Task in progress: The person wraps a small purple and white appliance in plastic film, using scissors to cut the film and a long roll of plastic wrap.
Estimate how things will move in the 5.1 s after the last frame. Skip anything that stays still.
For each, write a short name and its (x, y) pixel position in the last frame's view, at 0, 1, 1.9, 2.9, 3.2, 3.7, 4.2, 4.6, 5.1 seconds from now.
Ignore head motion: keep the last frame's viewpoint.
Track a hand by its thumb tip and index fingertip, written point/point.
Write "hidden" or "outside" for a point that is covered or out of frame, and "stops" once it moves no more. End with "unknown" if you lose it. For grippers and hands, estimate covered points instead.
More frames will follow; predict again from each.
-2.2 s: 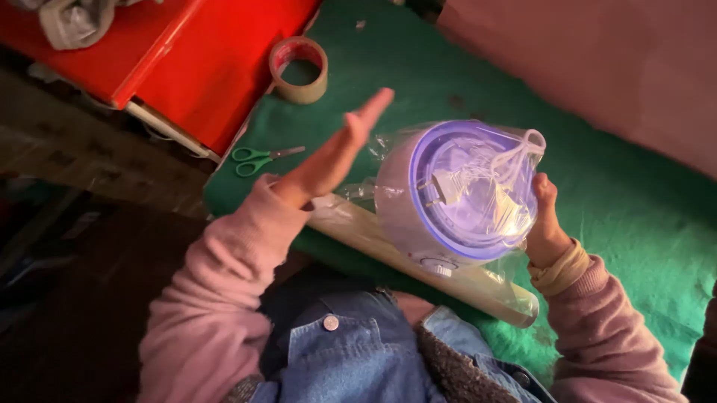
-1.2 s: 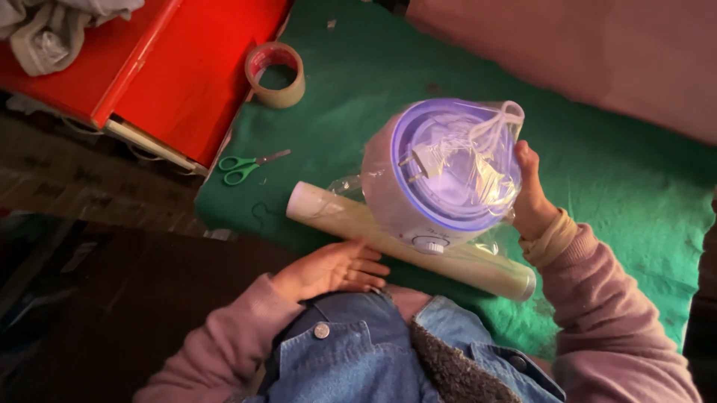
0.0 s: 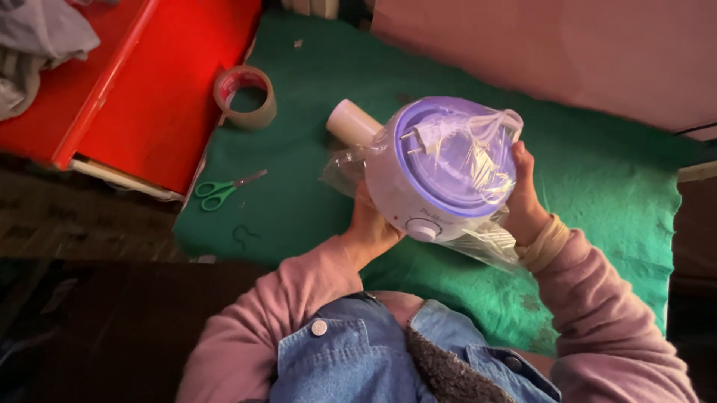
purple and white appliance: (441, 169) (378, 211) (380, 219) (377, 225) (373, 224) (370, 222) (386, 212) (390, 211) (396, 203)
long roll of plastic wrap: (417, 179) (430, 161) (430, 161) (424, 163) (424, 161) (433, 151) (436, 129) (435, 112) (436, 115)
left hand: (390, 175)/(406, 171) (316, 155)/(336, 160) (407, 229)/(400, 153) (399, 220)/(400, 162) (399, 217)/(399, 166) (398, 210)/(398, 166) (413, 191)/(399, 149) (420, 183)/(400, 148) (420, 205)/(386, 137)
right hand: (523, 140)/(472, 137) (433, 203)/(413, 174) (428, 222)/(413, 200) (435, 198)/(442, 150) (438, 189)/(444, 149) (438, 186)/(449, 141) (441, 160)/(450, 117) (459, 140)/(456, 106) (463, 143)/(458, 108)

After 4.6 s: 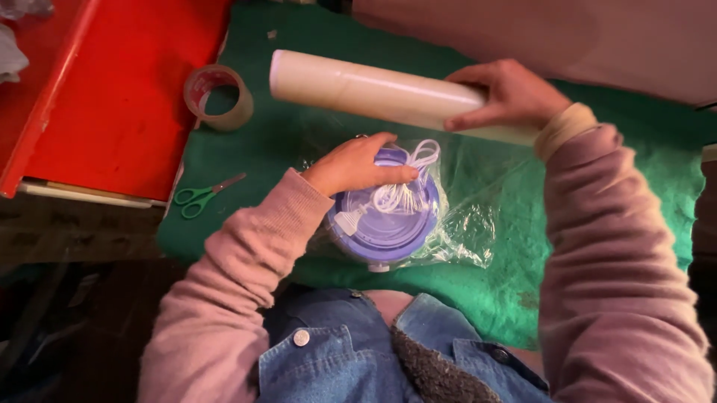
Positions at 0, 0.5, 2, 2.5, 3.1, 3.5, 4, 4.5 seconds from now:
purple and white appliance: (384, 207) (386, 202) (384, 190) (396, 147) (397, 113) stops
long roll of plastic wrap: (420, 102) (420, 107) (420, 137) (434, 91) (427, 68) (423, 74) (423, 112) (414, 110)
left hand: (412, 177)/(392, 138) (411, 203)/(373, 130) (423, 246)/(429, 190) (424, 191)/(442, 149) (425, 160)/(435, 129) (425, 181)/(429, 131) (420, 179)/(428, 137) (396, 187)/(402, 145)
right hand: (451, 129)/(447, 90) (454, 132)/(448, 92) (449, 168)/(432, 106) (452, 124)/(452, 64) (450, 114)/(448, 44) (432, 106)/(431, 42) (433, 145)/(428, 82) (408, 129)/(416, 77)

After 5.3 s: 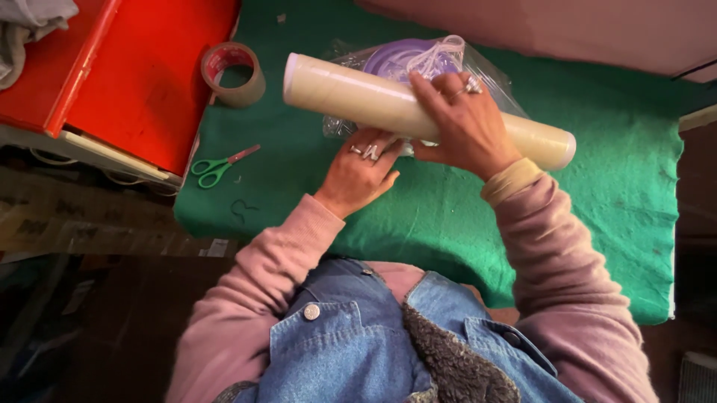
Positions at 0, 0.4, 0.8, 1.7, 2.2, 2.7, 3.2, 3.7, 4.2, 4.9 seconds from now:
long roll of plastic wrap: (428, 114) (426, 127) (414, 138) (414, 144) (412, 151) (419, 157) (418, 163) (414, 166) (412, 173) (410, 181)
left hand: (393, 177)/(401, 139) (396, 182)/(395, 137) (397, 194)/(391, 145) (313, 119)/(292, 109) (299, 131)/(291, 132) (298, 142)/(290, 146) (300, 150)/(295, 142) (302, 153)/(296, 148) (300, 161)/(292, 153) (297, 167)/(295, 166)
right hand: (417, 142)/(413, 74) (413, 154)/(414, 101) (409, 167)/(402, 111) (404, 169)/(398, 113) (518, 193)/(541, 180) (529, 190)/(545, 186) (534, 186)/(543, 185) (530, 184)/(536, 187) (525, 196)/(530, 192) (522, 199)/(523, 196)

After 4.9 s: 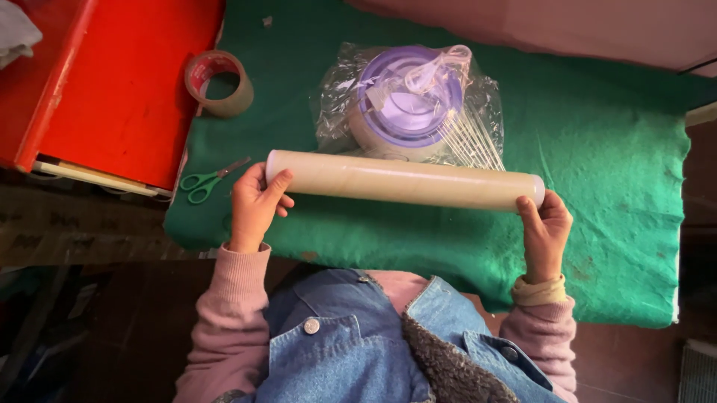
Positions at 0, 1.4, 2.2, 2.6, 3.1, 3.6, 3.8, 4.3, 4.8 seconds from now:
left hand: (288, 172)/(287, 170) (292, 188)/(288, 176) (317, 158)/(321, 142) (325, 163)/(329, 157) (323, 159)/(325, 155) (322, 162)/(323, 160) (324, 162)/(324, 160) (324, 161)/(326, 157) (324, 165)/(324, 164)
right hand: (523, 196)/(523, 192) (502, 215)/(513, 200) (505, 209)/(512, 198) (506, 211)/(513, 199) (510, 213)/(516, 199) (512, 214)/(519, 201) (513, 215)/(519, 201) stops

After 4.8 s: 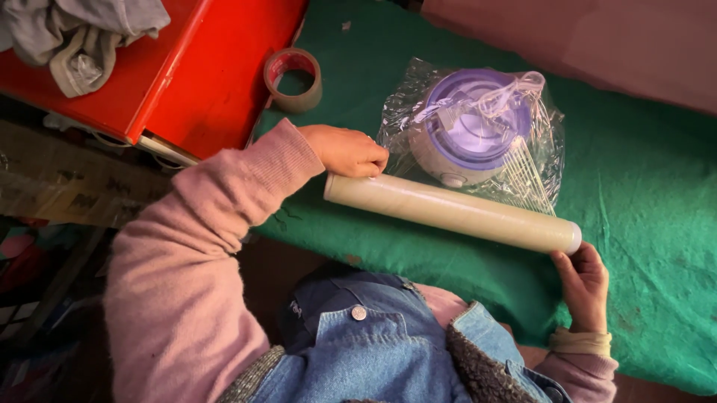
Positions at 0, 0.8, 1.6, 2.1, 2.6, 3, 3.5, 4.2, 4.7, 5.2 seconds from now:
long roll of plastic wrap: (453, 210) (474, 208) stops
left hand: (377, 173)/(375, 172) (371, 176)/(377, 160) (370, 211)/(354, 161) (381, 229)/(369, 180) (375, 225)/(383, 177) (387, 192)/(396, 188) (388, 196)/(392, 192) stops
right hand: (557, 253)/(561, 242) (386, 199)/(393, 170) (391, 192)/(401, 163) (395, 202)/(409, 175) (396, 205)/(415, 181) (394, 205)/(414, 181) (398, 205)/(415, 181) (399, 205)/(416, 182) (392, 206)/(404, 171) (391, 210)/(404, 172)

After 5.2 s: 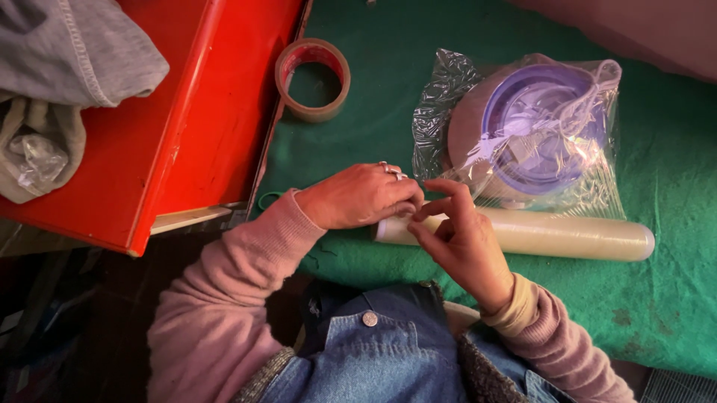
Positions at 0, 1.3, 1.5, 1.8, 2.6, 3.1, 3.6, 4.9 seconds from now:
long roll of plastic wrap: (515, 233) (515, 233) (515, 233) (515, 233) (515, 233) (515, 233) (494, 226) (474, 216)
left hand: (413, 213)/(413, 204) (392, 246)/(394, 213) (389, 240)/(396, 215) (392, 232)/(397, 221) (370, 230)/(366, 216) (404, 223)/(400, 216) (386, 207)/(377, 201) (381, 198)/(375, 194)
right hand: (416, 230)/(433, 186) (412, 233)/(428, 175) (413, 232)/(430, 174) (415, 232)/(431, 175) (415, 232)/(434, 173) (438, 233)/(462, 182) (593, 250)/(662, 242) (578, 261)/(587, 249)

